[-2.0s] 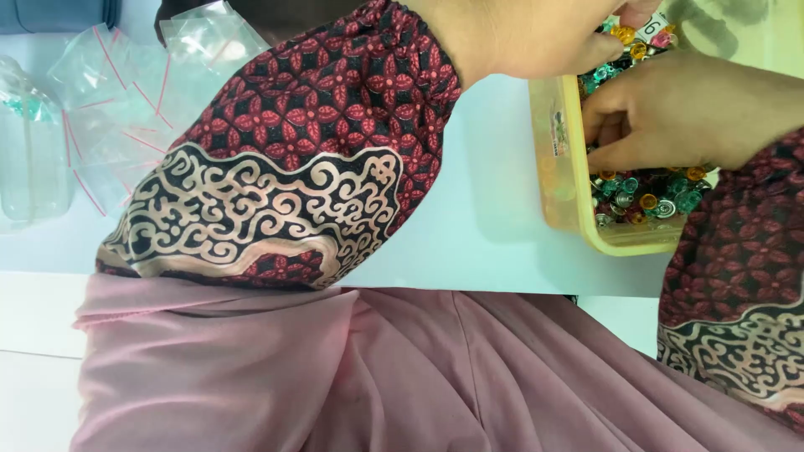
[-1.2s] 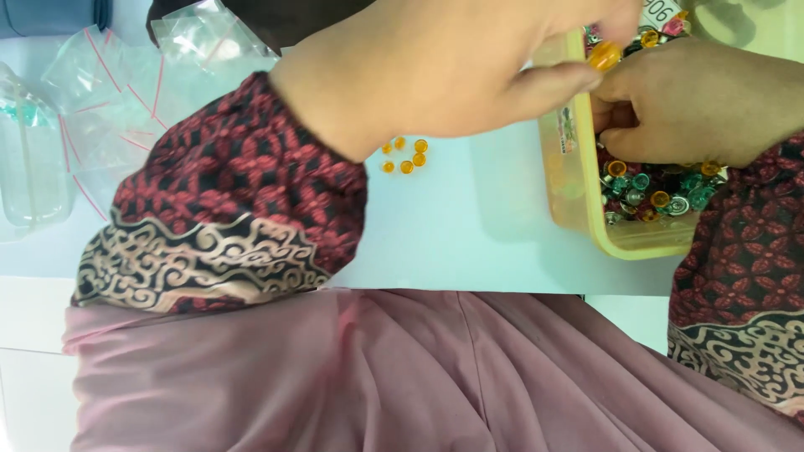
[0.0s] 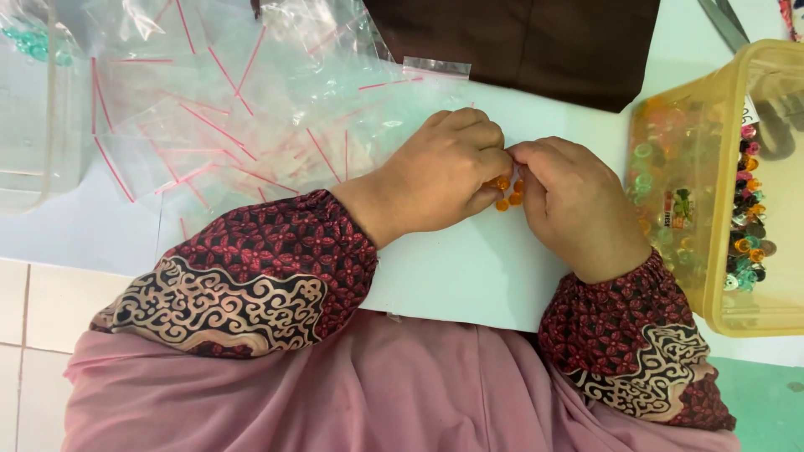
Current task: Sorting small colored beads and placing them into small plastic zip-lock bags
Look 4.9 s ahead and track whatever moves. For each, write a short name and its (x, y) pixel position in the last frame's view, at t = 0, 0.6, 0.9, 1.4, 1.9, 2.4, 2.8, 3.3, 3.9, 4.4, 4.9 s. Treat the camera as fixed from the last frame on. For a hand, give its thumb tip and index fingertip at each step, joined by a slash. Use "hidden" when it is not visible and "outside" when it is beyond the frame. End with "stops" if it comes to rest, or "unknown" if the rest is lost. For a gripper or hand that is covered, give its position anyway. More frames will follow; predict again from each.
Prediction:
small clear zip-lock bag with red seal: hidden hidden hidden (444, 146) (436, 121) (441, 125) (476, 74) (524, 48) (498, 36) (454, 72) (442, 69)
left hand: (498, 188)/(495, 175) (479, 177)/(499, 164) (480, 184)/(495, 171) (435, 80)/(453, 69) (418, 81)/(432, 73) (415, 74)/(440, 63) (417, 85)/(438, 76) (424, 135)/(434, 121) (465, 106)/(470, 19) (465, 89)/(468, 6) (490, 133)/(482, 119)
right hand: (536, 170)/(513, 159) (508, 225)/(509, 158) (508, 216)/(506, 160) (497, 174)/(498, 153) (439, 162)/(443, 137) (442, 163)/(446, 150) (485, 129)/(484, 131) (533, 104)/(532, 111) (548, 106)/(550, 93) (502, 121)/(493, 119) (492, 123)/(501, 128)

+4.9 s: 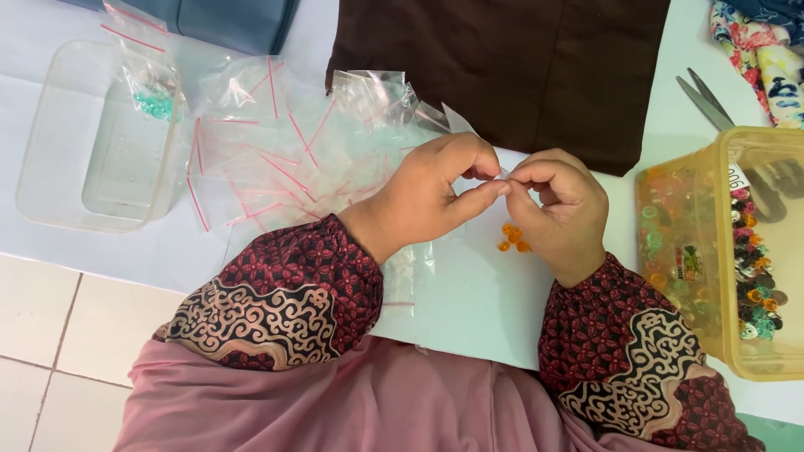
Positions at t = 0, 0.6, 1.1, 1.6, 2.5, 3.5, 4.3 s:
small clear zip-lock bag with red seal: (467, 134) (480, 141) (500, 169) (498, 186) (520, 194) (511, 180) (508, 208)
left hand: (503, 183)/(497, 172) (489, 176)/(488, 179) (486, 186)/(476, 191) (491, 190)/(485, 193) (517, 174)/(535, 155) (511, 205)/(519, 154) (510, 235)/(527, 184)
right hand: (504, 177)/(511, 181) (498, 180)/(504, 187) (525, 172)/(522, 186) (513, 174)/(507, 169) (509, 191)/(511, 188) (536, 264)/(537, 234) (544, 214)/(546, 214)

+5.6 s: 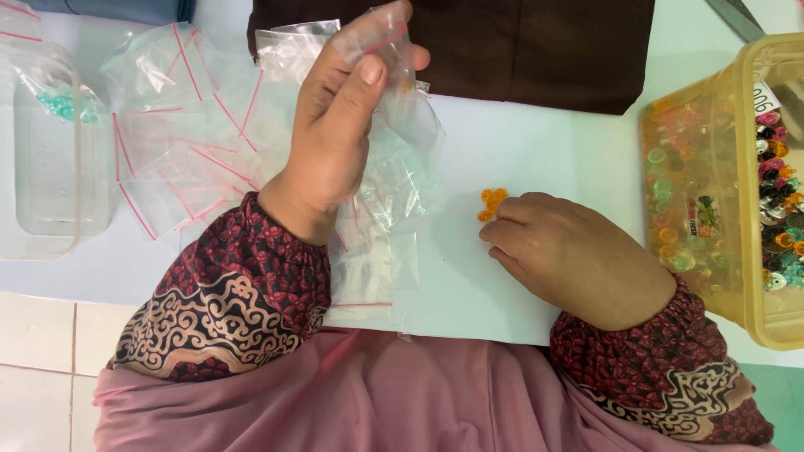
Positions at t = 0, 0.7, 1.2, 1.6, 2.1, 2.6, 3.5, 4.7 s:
small clear zip-lock bag with red seal: (400, 82) (482, 198) (389, 70) (454, 148) (412, 78) (428, 103) (407, 73) (444, 116)
bunch of orange beads: (491, 203) (491, 203) (491, 203) (491, 203) (491, 203) (491, 203) (420, 117) (430, 136)
left hand: (398, 77)/(410, 19) (497, 223)/(517, 156) (373, 67)/(392, 6) (472, 177)/(478, 99) (446, 129)/(443, 51) (436, 118)/(448, 49) (414, 76)/(411, 13) (469, 168)/(474, 94)
right hand: (494, 248)/(500, 252) (527, 196)/(523, 193) (493, 224)/(503, 215) (523, 190)/(524, 194) (535, 171)/(527, 163) (512, 196)/(516, 205) (502, 202)/(481, 208) (526, 175)/(523, 162)

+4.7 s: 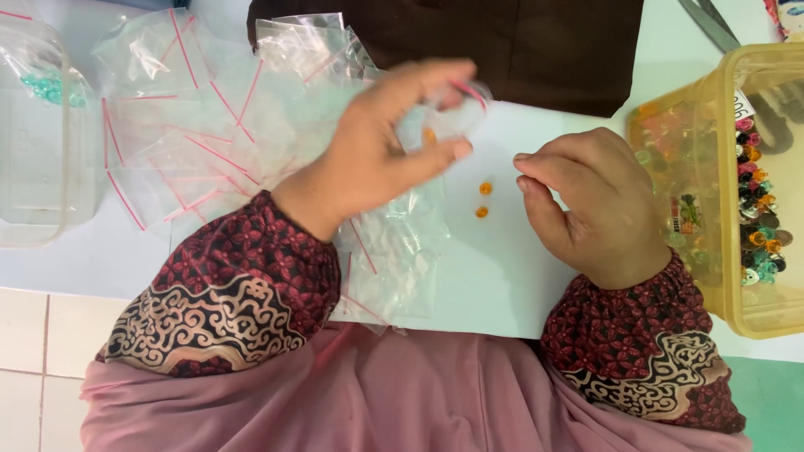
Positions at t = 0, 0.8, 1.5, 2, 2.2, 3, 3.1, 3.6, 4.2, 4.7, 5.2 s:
small clear zip-lock bag with red seal: (447, 116) (466, 160) (389, 54) (465, 155) (477, 176) (512, 137) (519, 127) (516, 135) (408, 171) (201, 216) outside
bunch of orange beads: (430, 136) (421, 116) (412, 96) (471, 159) (488, 177) (475, 159) (481, 150) (481, 155) (377, 204) (175, 165) outside
small clear zip-lock bag with red seal: (382, 282) (382, 282) (382, 282) (382, 282) (382, 282) (382, 282) (382, 282) (406, 258) (351, 311) hidden hidden
left hand: (470, 167)/(477, 95) (476, 187)/(491, 118) (376, 44)/(384, 3) (479, 180)/(490, 106) (488, 204)/(510, 135) (454, 148)/(472, 110) (456, 135)/(472, 94) (409, 359)/(424, 310) (368, 224)/(350, 139) (185, 250)/(176, 211) outside
right hand: (525, 175)/(522, 163) (530, 167)/(516, 174) (468, 219)/(474, 196) (510, 179)/(507, 183) (510, 182)/(514, 180) (545, 145)/(550, 140) (554, 138)/(560, 135) (559, 137)/(561, 133) (451, 168)/(452, 153) (225, 193)/(227, 184) outside

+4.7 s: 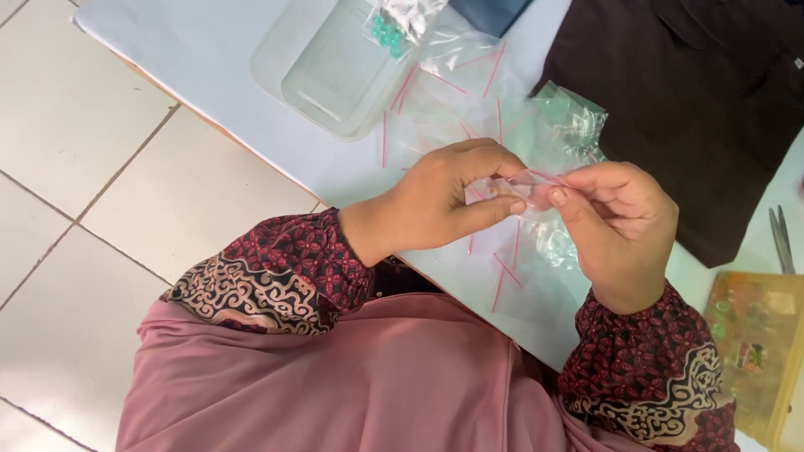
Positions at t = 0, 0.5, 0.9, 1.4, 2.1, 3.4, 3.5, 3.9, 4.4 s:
small clear zip-lock bag with red seal: (513, 188) (391, 3) (404, 4) (391, 52) stops
bunch of orange beads: (502, 144) (382, 35) (384, 47) (375, 63) stops
left hand: (519, 208)/(527, 179) outside (370, 65)/(382, 63) (444, 176)/(468, 155) (521, 347)/(549, 294) outside outside outside outside
right hand: (555, 185)/(567, 181) outside outside (549, 114)/(558, 103) (578, 336)/(588, 309) (790, 319)/(786, 333) (790, 319)/(786, 334) outside outside/(782, 340)

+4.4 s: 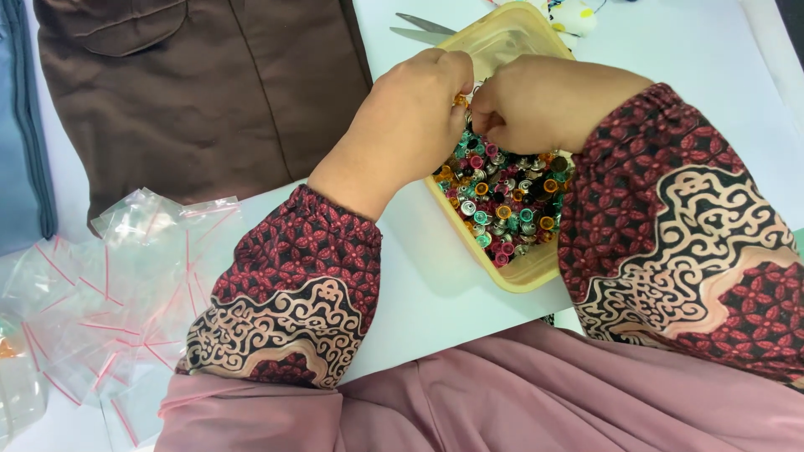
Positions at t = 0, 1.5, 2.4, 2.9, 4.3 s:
teal beads: hidden hidden hidden (462, 97) (465, 70)
left hand: (444, 104)/(457, 93) (449, 110)/(464, 89) (452, 108)/(460, 94) (450, 104)/(459, 94) (460, 87)/(476, 63)
right hand: (492, 133)/(484, 141) (490, 112)/(484, 126) (460, 106)/(477, 114) (469, 129)/(496, 132) (471, 72)/(479, 87)

